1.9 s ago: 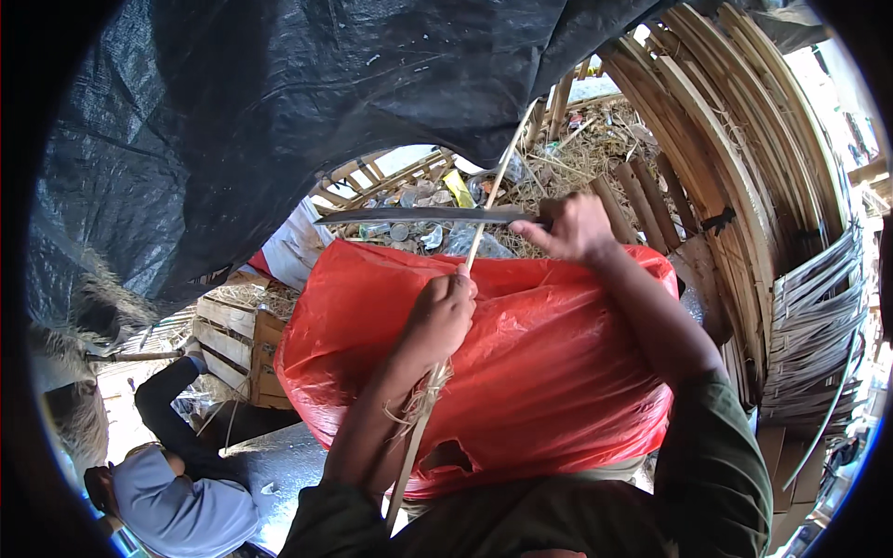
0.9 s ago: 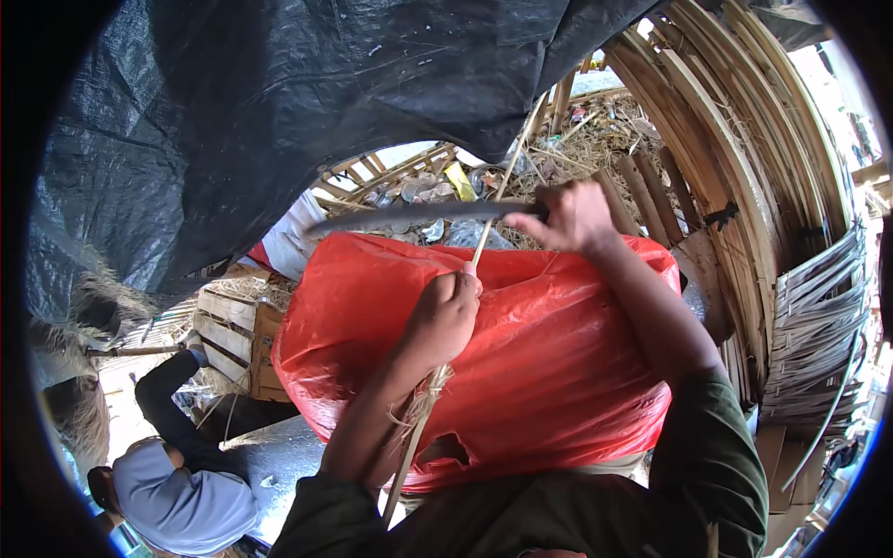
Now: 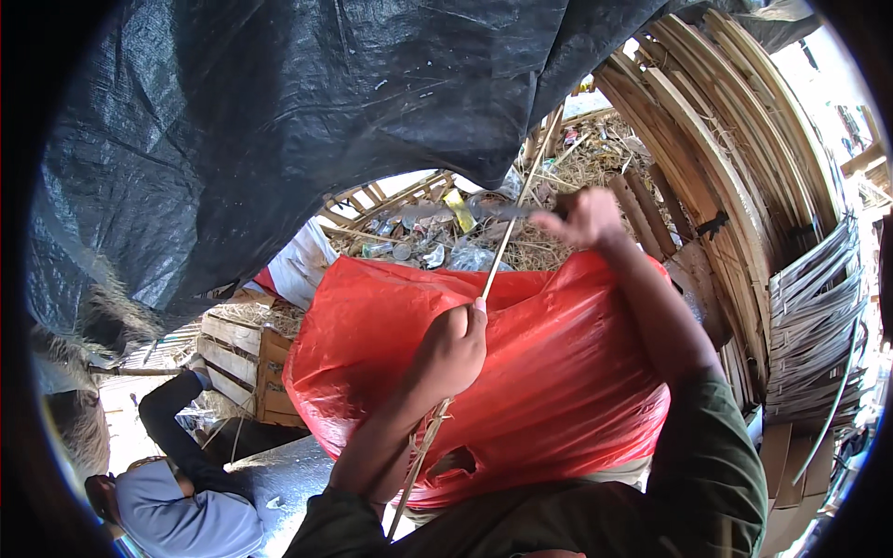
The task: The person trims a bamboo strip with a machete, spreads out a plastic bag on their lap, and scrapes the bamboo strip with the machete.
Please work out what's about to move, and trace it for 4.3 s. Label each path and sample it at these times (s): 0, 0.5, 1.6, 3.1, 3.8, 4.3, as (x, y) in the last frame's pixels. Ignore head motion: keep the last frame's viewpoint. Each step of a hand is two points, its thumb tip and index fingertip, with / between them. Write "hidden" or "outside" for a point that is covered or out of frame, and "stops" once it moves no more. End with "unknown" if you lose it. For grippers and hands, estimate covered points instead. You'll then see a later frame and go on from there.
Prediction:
machete: (474, 211) (459, 206) (490, 172) (487, 161) (487, 166) (482, 168)
left hand: (484, 307)/(478, 331) (465, 291)/(468, 324) (478, 291)/(480, 325) (471, 289)/(469, 318) (476, 288)/(465, 318) (477, 278)/(469, 303)
right hand: (537, 215)/(570, 217) (524, 227)/(559, 229) (549, 185)/(561, 195) (523, 195)/(542, 205) stops

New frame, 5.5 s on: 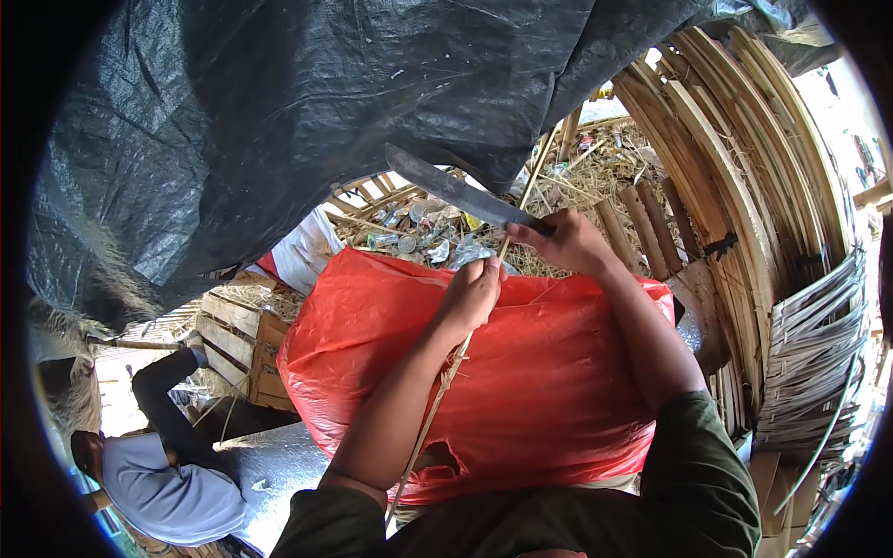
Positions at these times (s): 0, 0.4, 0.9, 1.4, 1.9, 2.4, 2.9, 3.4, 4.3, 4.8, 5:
machete: (474, 202) (464, 196) (511, 146) (533, 158) (587, 157) (752, 300) (829, 411) (763, 146) (630, 151) (731, 170) (758, 173)
thin bamboo strip: (476, 312) (475, 313) (475, 308) (489, 300) (513, 299) (512, 346) (564, 375) (532, 311) (579, 268) (631, 293) (651, 307)
red plastic bag: (491, 374) (491, 374) (491, 374) (491, 374) (491, 374) (491, 374) (533, 386) stops
left hand: (492, 257)/(498, 282) (497, 256)/(500, 274) (494, 253)/(497, 271) (503, 260)/(501, 282) (529, 288)/(524, 301) (557, 302)/(556, 312) (659, 314)/(645, 321) (591, 230)/(597, 248) (595, 255)/(601, 269) (606, 293)/(606, 288) (638, 329)/(627, 347)
right hand: (512, 232)/(547, 247) (520, 238)/(547, 266) (570, 238)/(591, 275) (568, 218)/(583, 254) (625, 218)/(637, 263) (736, 390)/(705, 425) (802, 446)/(765, 457) (776, 218)/(759, 258) (619, 219)/(619, 243) (703, 196)/(694, 208) (730, 183)/(720, 196)

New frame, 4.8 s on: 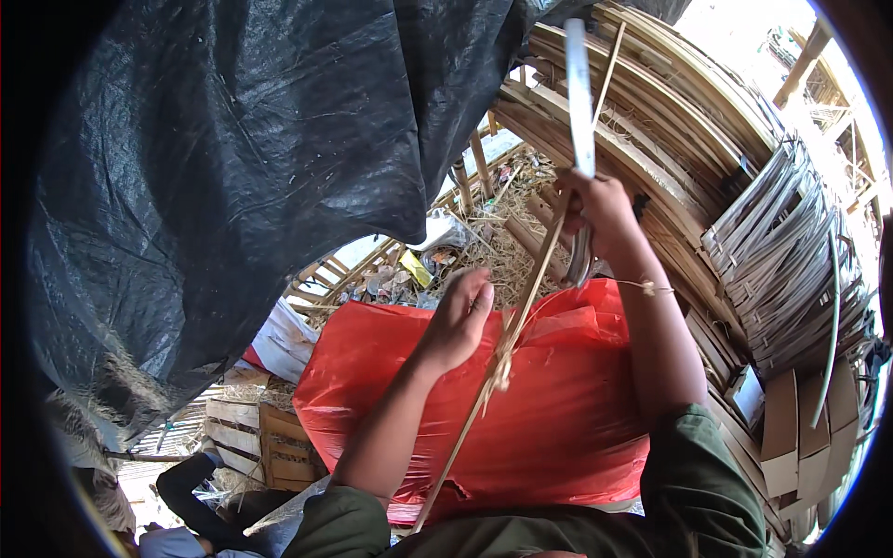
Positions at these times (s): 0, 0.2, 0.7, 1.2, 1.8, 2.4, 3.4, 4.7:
machete: (583, 139) (623, 128) (514, 170) (457, 203) (522, 140) (546, 220) (633, 144) (445, 260)
thin bamboo strip: (533, 283) (554, 288) (480, 264) (491, 274) (472, 268) (469, 267) (479, 279) (464, 287)
left hand: (496, 289)/(508, 288) (537, 309)/(543, 330) (476, 243)/(481, 272) (486, 250)/(500, 271) (469, 241)/(484, 267) (458, 251)/(477, 276) (480, 254)/(487, 267) (485, 287)/(470, 292)
right hand: (566, 174)/(564, 188) (597, 151)/(596, 167) (574, 168)/(554, 218) (502, 215)/(521, 254) (567, 165)/(563, 213) (564, 213)/(590, 225) (651, 193)/(654, 199) (523, 242)/(515, 235)

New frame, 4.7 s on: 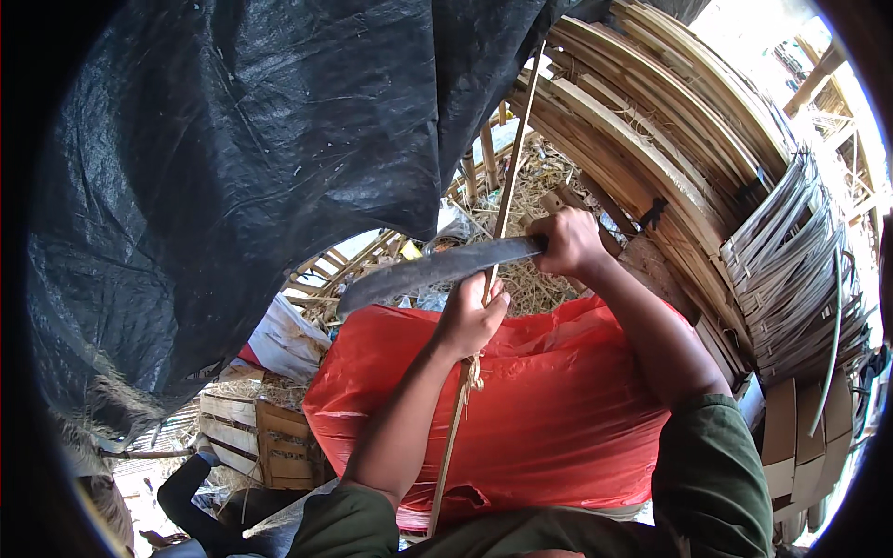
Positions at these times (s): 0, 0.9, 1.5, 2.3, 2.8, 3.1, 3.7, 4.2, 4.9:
machete: (460, 261) (491, 168) (451, 259) (589, 114) (563, 137) (526, 171) (533, 158) (505, 173) (506, 177)
thin bamboo strip: (486, 293) (480, 293) (486, 302) (517, 294) (522, 302) (505, 295) stops
left hand: (508, 293)/(492, 299) (506, 303)/(486, 297) (505, 318)/(490, 311) (512, 293)/(511, 320) (515, 303)/(514, 328) (505, 290)/(505, 319) (505, 290)/(507, 319) (496, 288)/(499, 317) (501, 281)/(504, 310)
right hand: (545, 244)/(536, 236) (559, 213)/(553, 214) (539, 242)/(531, 238) (614, 152)/(618, 178) (581, 168)/(601, 202) (559, 196)/(583, 226) (559, 190)/(580, 219) (544, 204)/(563, 222) (540, 211)/(566, 236)

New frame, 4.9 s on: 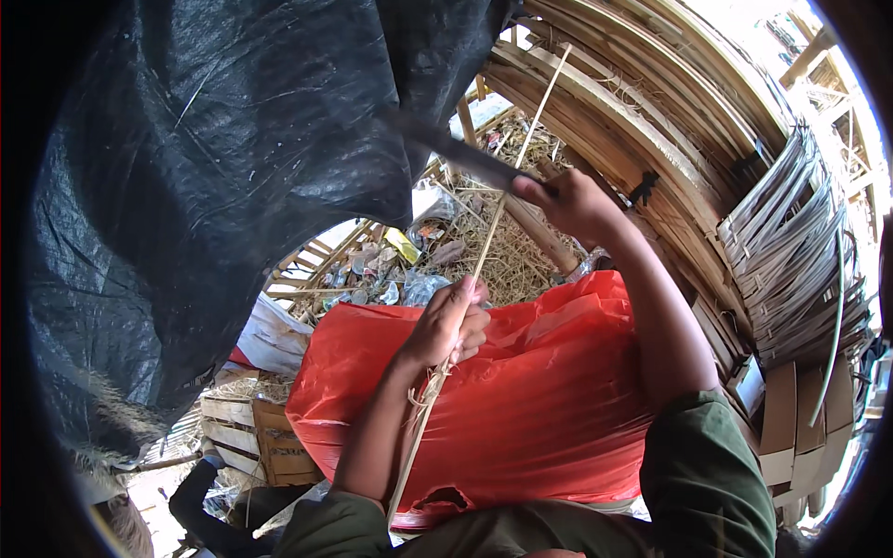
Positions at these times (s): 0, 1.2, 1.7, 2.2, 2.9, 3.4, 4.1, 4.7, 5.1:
machete: (472, 159) (443, 146) (448, 148) (432, 170) (438, 172) (389, 245) (508, 129) (488, 159) (446, 187)
thin bamboo strip: (473, 285) (454, 280) (457, 276) (462, 273) (459, 270) (446, 285) (464, 278) (464, 281) (457, 279)
left hand: (469, 276)/(474, 306) (454, 255)/(466, 286) (453, 253)/(468, 285) (453, 261)/(470, 291) (452, 249)/(464, 286) (447, 236)/(463, 267) (466, 241)/(473, 260) (466, 243)/(477, 254) (456, 244)/(469, 246)
right hand: (510, 195)/(543, 219) (495, 183)/(524, 221) (494, 179)/(521, 218) (481, 203)/(520, 233) (478, 213)/(526, 256) (448, 269)/(509, 307) (542, 191)/(570, 248) (524, 190)/(531, 218) (462, 271)/(487, 260)

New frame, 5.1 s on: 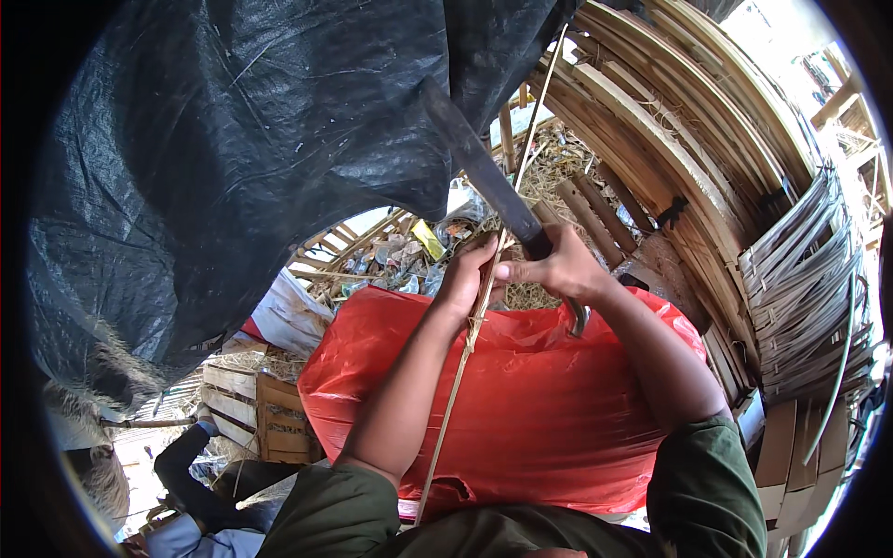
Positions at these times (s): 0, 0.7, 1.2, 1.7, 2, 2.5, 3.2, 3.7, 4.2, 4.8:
machete: (494, 184) (561, 127) (535, 149) (496, 171) (549, 146) (478, 174) (481, 182) (476, 209) (482, 199) (636, 133)
thin bamboo strip: (491, 275) (533, 262) (522, 263) (492, 263) (506, 263) (499, 266) (502, 267) (495, 267) (493, 263) (486, 258)
left hand: (495, 241)/(507, 245) (522, 247)/(543, 281) (517, 248)/(517, 290) (491, 226)/(501, 267) (503, 236)/(508, 274) (495, 233)/(502, 276) (496, 239)/(497, 290) (496, 240)/(497, 276) (490, 234)/(496, 279) (483, 236)/(491, 269)
right hand: (501, 266)/(523, 260) (574, 180)/(583, 223) (564, 182)/(573, 232) (542, 212)/(555, 273) (571, 182)/(569, 233) (514, 224)/(536, 270) (528, 225)/(544, 288) (514, 235)/(534, 274) (520, 226)/(510, 283) (642, 153)/(623, 185)

